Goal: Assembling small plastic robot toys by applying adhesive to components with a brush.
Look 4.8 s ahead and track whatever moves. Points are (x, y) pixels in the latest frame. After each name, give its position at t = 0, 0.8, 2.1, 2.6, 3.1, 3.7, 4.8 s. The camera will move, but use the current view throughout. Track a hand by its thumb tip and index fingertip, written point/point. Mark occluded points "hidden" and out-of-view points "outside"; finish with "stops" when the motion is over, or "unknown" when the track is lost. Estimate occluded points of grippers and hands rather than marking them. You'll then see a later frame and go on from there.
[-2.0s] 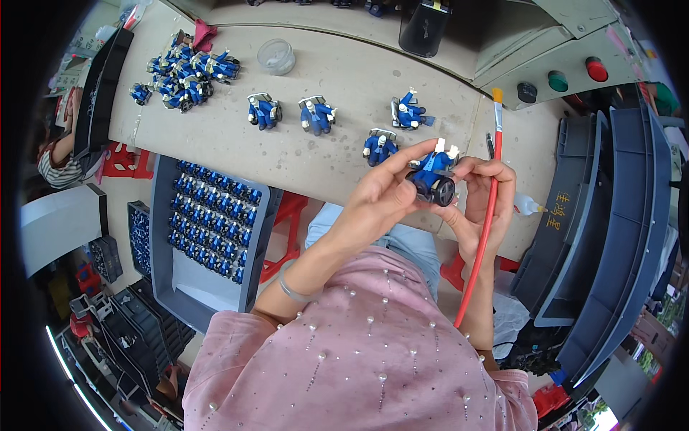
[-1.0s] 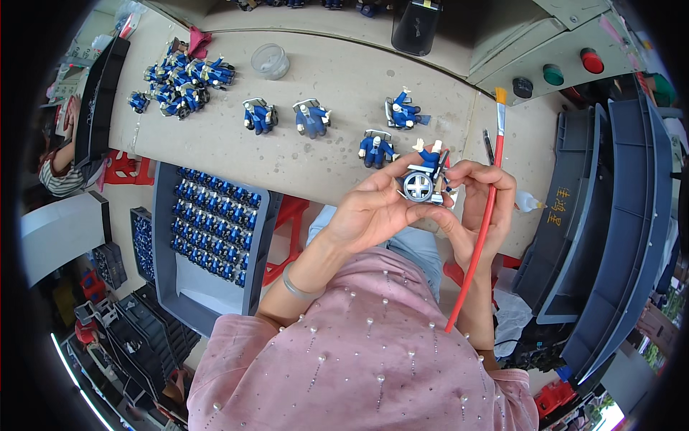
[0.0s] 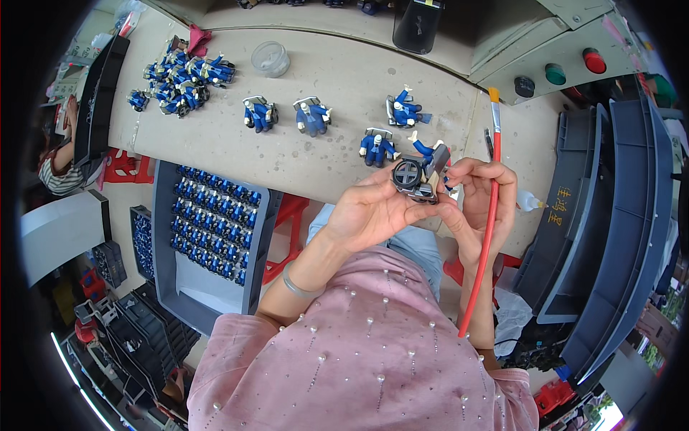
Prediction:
red-handled paintbrush: (492, 211) (491, 211) (481, 208) (480, 208) (473, 165) (583, 240) (472, 152)
blue wheelchair toy figure: (419, 170) (428, 169) (424, 167) (423, 168) (340, 151) (367, 145) (366, 144)
left hand: (393, 177)/(429, 155) (410, 181)/(421, 136) (435, 216)/(412, 134) (432, 216)/(411, 136) (350, 174)/(324, 129) (367, 167)/(358, 123) (301, 128)/(255, 103)
right hand: (432, 213)/(479, 169) (435, 204)/(477, 165) (444, 192)/(462, 158) (444, 192)/(462, 158) (446, 141)/(454, 123) (580, 220)/(572, 188) (663, 285)/(669, 284)

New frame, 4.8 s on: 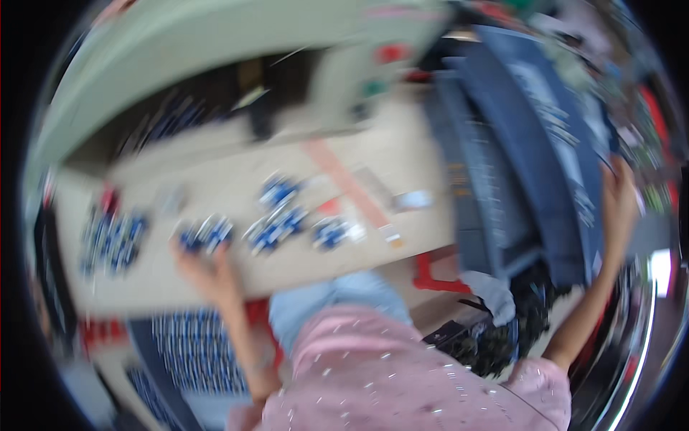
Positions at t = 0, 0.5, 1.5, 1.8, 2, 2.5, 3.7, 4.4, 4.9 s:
blue wheelchair toy figure: (265, 236) (265, 236) (265, 236) (265, 236) (262, 233) (247, 237) stops
blue wheelchair toy figure: (332, 232) (332, 232) (332, 232) (332, 232) (315, 216) (295, 220) (300, 217) stops
blue wheelchair toy figure: (290, 222) (290, 222) (290, 222) (290, 222) (284, 212) (262, 210) (270, 206) stops
blue wheelchair toy figure: (138, 224) (138, 224) (138, 224) (138, 224) (138, 224) (138, 224) (143, 221) (140, 250) (159, 249)
blue wheelchair toy figure: hidden hidden hidden hidden (445, 230) (335, 198) (349, 195) (344, 192) (343, 193)
blue wheelchair toy figure: hidden hidden hidden hidden (418, 194) (321, 181) (313, 183) stops
left hand: (222, 243)/(179, 237) (193, 262)/(156, 265) (259, 270)/(210, 264) (339, 250)/(354, 230) (320, 233)/(333, 212) (308, 239)/(315, 220) (163, 217)/(141, 224) (153, 254)/(151, 228) (168, 253)/(166, 229)
right hand: (606, 166)/(613, 158) (557, 127)/(563, 125) (607, 123)/(600, 123) (608, 186)/(591, 172) (447, 231)/(453, 203) (329, 204)/(328, 181) (341, 201)/(336, 181) (341, 199)/(334, 181) unknown

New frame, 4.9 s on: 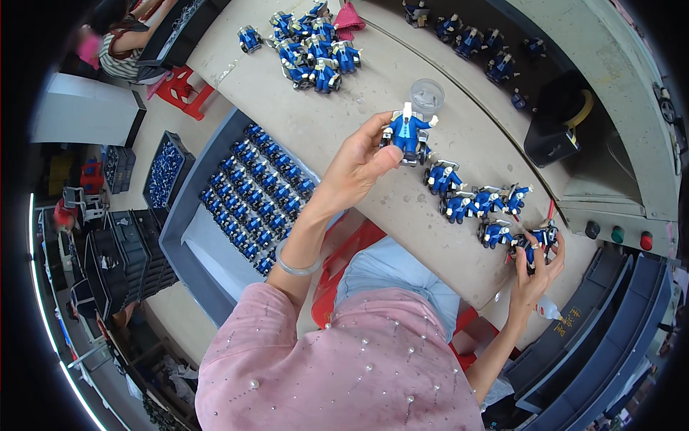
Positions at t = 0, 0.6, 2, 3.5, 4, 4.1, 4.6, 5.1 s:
blue wheelchair toy figure: (408, 135) (403, 138) (400, 141) (376, 85) stops
blue wheelchair toy figure: (528, 251) (527, 251) (527, 250) (552, 258) (500, 307) (498, 322) (479, 326) (455, 325)
left hand: (406, 147)/(407, 117) (402, 155)/(401, 121) (397, 157)/(398, 124) (376, 153)/(367, 117) (488, 310)/(504, 275) (488, 314)/(503, 289) (471, 342)/(484, 304) (445, 356)/(459, 304)

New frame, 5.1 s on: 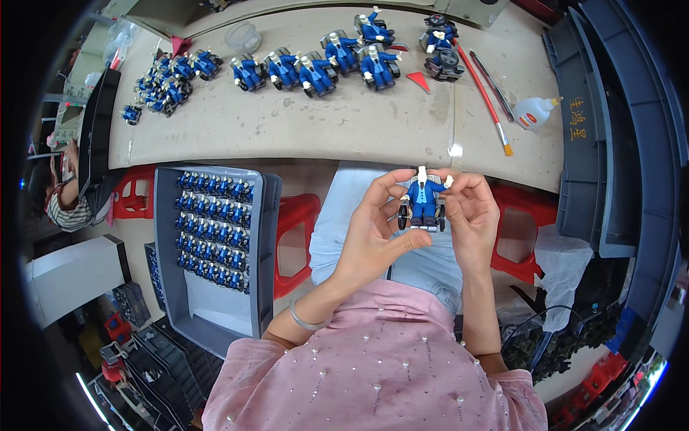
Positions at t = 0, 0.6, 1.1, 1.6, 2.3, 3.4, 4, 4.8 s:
red-handled paintbrush: (484, 95) (484, 95) (484, 95) (484, 95) (484, 95) (514, 116) (512, 176) (530, 179)
blue wheelchair toy figure: (423, 199) (410, 188) (413, 181) (405, 181) (408, 181) (387, 173) (396, 184) (396, 188)
left hand: (436, 245)/(410, 174) (422, 231)/(384, 160) (419, 217)/(387, 160) (401, 207)/(394, 163) (393, 200)/(404, 164) (408, 212)/(372, 141) (410, 220)/(383, 151) (405, 217)/(392, 154)
right hand: (445, 197)/(442, 180) (415, 219)/(432, 172) (418, 207)/(448, 161) (422, 208)/(454, 164) (427, 207)/(457, 166) (518, 174)/(518, 165) (442, 179)/(447, 166) (446, 177)/(451, 166)

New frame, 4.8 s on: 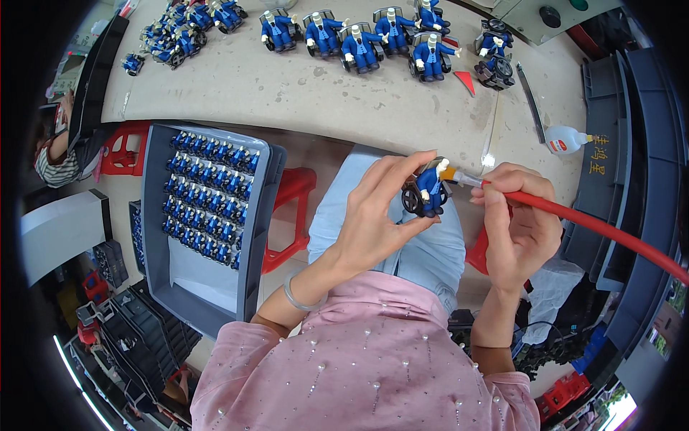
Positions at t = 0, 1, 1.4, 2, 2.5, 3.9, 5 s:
red-handled paintbrush: (571, 215) (512, 222) (511, 223) (503, 210) (505, 212) (661, 226) (588, 159)
blue wheelchair toy figure: (427, 189) (436, 192) (438, 194) (434, 197) (436, 198) (419, 169) (178, 261)
left hand: (429, 219)/(433, 154) (440, 240)/(431, 156) (437, 231)/(437, 159) (394, 181)/(443, 186) (405, 179)/(440, 183) (408, 190)/(428, 160) (187, 266)/(170, 257)
right hand: (488, 192)/(497, 183) (461, 191)/(476, 181) (462, 191)/(478, 179) (460, 194)/(465, 174) (457, 187)/(467, 169) unknown

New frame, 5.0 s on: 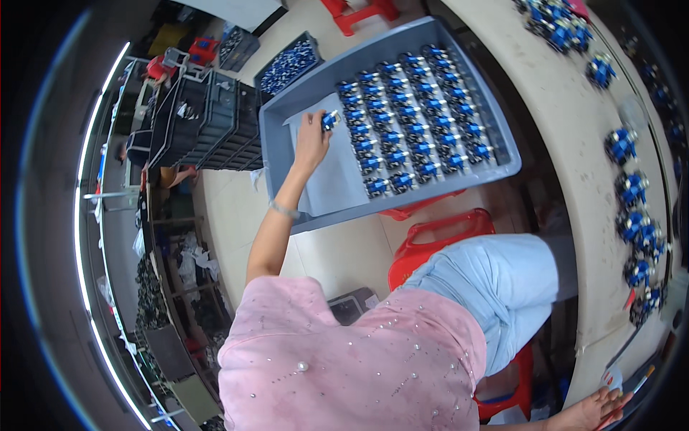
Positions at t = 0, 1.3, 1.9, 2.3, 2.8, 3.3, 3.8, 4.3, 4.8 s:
red-handled paintbrush: (622, 401) (621, 343) (578, 384) (574, 396) (574, 396) (567, 381) stops
blue wheelchair toy figure: (329, 121) hidden (428, 141) stops
blue wheelchair toy figure: (642, 310) (642, 310) (595, 327) (581, 317) stops
left hand: (332, 133)/(329, 111) (440, 116)/(423, 79) (581, 354)/(607, 314) (572, 342)/(591, 307) (574, 342)/(586, 308) (581, 329)/(577, 315) (569, 348)/(579, 317) (570, 348)/(587, 313) (570, 342)/(589, 309)

